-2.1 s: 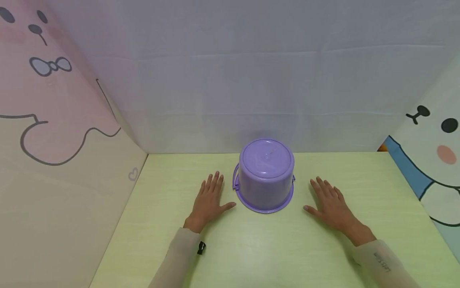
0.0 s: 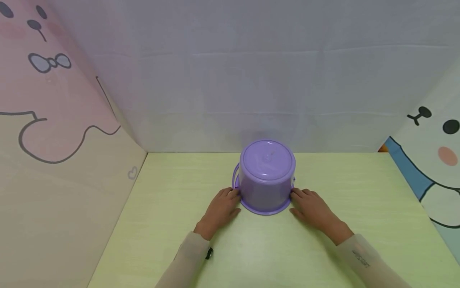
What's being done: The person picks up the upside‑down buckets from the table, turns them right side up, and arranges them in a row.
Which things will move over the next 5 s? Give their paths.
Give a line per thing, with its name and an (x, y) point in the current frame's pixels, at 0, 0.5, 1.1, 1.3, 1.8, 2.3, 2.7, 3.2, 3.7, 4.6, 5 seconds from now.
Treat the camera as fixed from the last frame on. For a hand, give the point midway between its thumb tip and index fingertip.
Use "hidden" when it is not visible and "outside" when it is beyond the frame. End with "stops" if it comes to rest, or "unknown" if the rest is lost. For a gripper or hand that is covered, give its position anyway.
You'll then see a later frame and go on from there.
purple plastic bucket: (266, 178) (267, 177) (265, 177) (265, 178) (265, 178) (265, 176) (265, 176) (266, 174) (267, 171) (268, 167) (268, 165)
right hand: (290, 202) (290, 201) (290, 202) (289, 203) (290, 204) (291, 205) (292, 204) (291, 203) (296, 202) (298, 195) (300, 191)

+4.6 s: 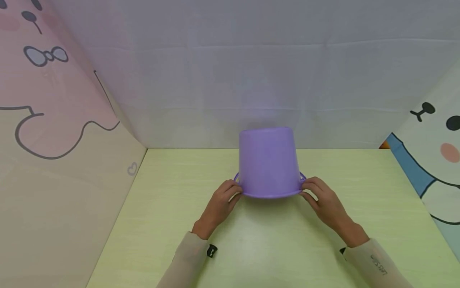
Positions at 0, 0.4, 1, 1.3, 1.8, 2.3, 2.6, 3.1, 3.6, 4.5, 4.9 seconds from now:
left hand: (241, 195) (241, 192) (241, 189) (241, 188) (241, 187) (241, 185) (241, 185) (241, 185) (241, 184) (238, 185) (237, 185)
right hand: (299, 192) (301, 188) (302, 187) (303, 185) (303, 183) (303, 181) (302, 180) (302, 180) (311, 178) (301, 186) (301, 188)

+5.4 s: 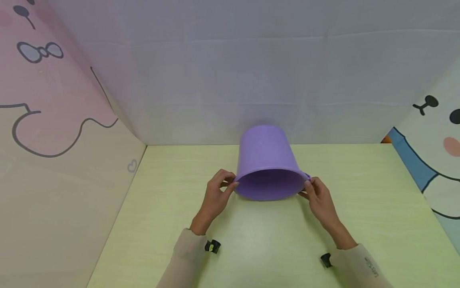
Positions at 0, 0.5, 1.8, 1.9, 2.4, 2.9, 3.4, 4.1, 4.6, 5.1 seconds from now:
left hand: (237, 181) (237, 180) (236, 179) (236, 179) (235, 179) (236, 178) (236, 177) (234, 174) (234, 172) (233, 169)
right hand: (303, 184) (304, 183) (306, 181) (306, 181) (306, 179) (307, 178) (309, 177) (308, 173) (309, 168) (307, 164)

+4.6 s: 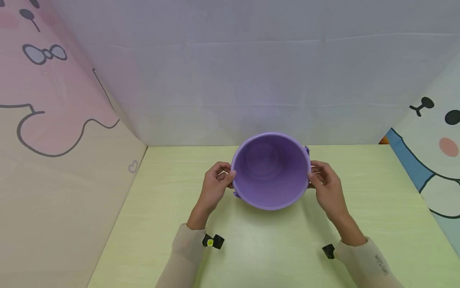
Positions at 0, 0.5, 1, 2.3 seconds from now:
purple plastic bucket: (270, 171) (270, 168) (269, 164) (267, 161)
left hand: (233, 171) (233, 169) (233, 164) (233, 158)
right hand: (307, 168) (306, 164) (304, 157) (301, 147)

